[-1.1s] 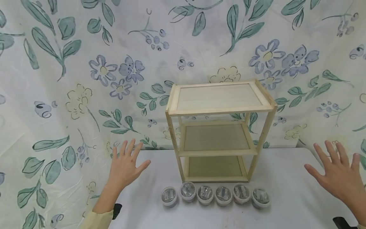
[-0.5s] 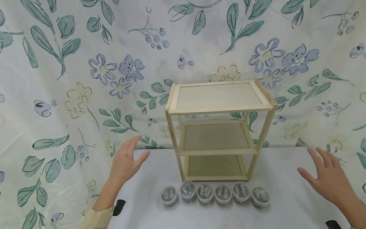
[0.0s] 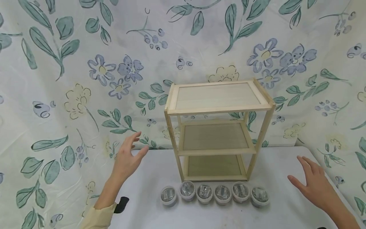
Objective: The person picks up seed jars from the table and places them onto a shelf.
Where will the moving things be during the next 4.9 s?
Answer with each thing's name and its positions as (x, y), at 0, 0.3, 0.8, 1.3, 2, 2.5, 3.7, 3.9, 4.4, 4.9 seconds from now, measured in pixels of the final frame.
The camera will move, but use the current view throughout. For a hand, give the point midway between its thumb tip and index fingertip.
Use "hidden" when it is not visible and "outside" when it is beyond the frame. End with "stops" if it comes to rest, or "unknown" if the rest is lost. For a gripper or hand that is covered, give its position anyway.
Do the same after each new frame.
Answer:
clear seed jar with green label: (260, 197) (260, 197) (260, 197) (260, 197) (260, 197) (260, 197) (278, 157) (278, 143) (268, 121) (246, 83)
left hand: (136, 139) (139, 136) (151, 128) (161, 127) (168, 129) stops
right hand: (281, 165) (272, 177) (255, 196) (251, 197) (250, 197) (251, 196) (267, 157) (267, 146) (259, 122) (237, 87)

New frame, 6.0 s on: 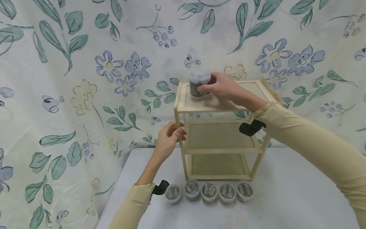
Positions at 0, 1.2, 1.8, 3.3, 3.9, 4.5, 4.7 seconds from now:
right hand: (192, 86) (198, 89) (218, 94) (243, 184) (235, 190) stops

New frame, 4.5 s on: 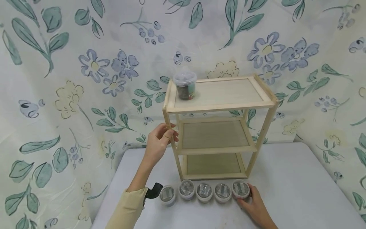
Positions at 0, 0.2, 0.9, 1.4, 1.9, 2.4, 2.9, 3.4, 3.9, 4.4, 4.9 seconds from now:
clear seed jar with red and purple label: (241, 190) (240, 190) (241, 190) (245, 189) (253, 176) (265, 146) (271, 110) (265, 75) (255, 75) (249, 81) (248, 81)
right hand: (230, 189) (230, 189) (231, 189) (235, 187) (242, 174) (254, 145) (261, 111) (254, 78) (244, 74) (239, 82) (238, 84)

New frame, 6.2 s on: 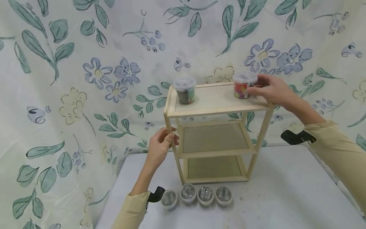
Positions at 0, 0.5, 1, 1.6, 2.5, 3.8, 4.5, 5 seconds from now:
clear seed jar with red picture label: (224, 196) (224, 196) (224, 196) (224, 196) (224, 195) (226, 190) (222, 176) (218, 166)
right hand: (239, 84) (266, 98) (258, 147) (231, 183) (213, 196) (215, 190) (212, 177) (208, 166)

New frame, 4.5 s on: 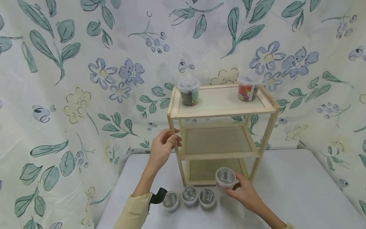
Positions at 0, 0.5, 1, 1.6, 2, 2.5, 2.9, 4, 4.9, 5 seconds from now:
clear seed jar with red picture label: (225, 179) (222, 169) (214, 152) (200, 137) (195, 133) stops
right hand: (214, 180) (210, 169) (204, 154) (189, 137) (186, 134) (184, 135) (184, 135) (185, 135) (204, 142) (209, 144)

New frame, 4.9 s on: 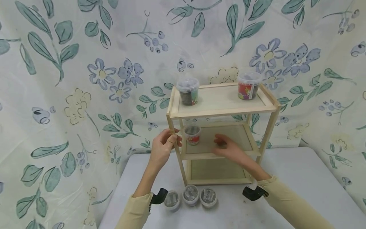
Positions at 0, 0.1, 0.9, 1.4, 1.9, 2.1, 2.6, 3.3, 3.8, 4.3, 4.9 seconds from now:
clear seed jar with silver packet: (209, 198) (209, 198) (209, 198) (208, 197) (209, 197) (209, 198) (209, 198) (209, 197) (211, 199) (220, 199) (235, 185)
right hand: (204, 141) (209, 143) (209, 187) (199, 195) (198, 197) (199, 196) (198, 196) (199, 197) (201, 198) (210, 198) (225, 185)

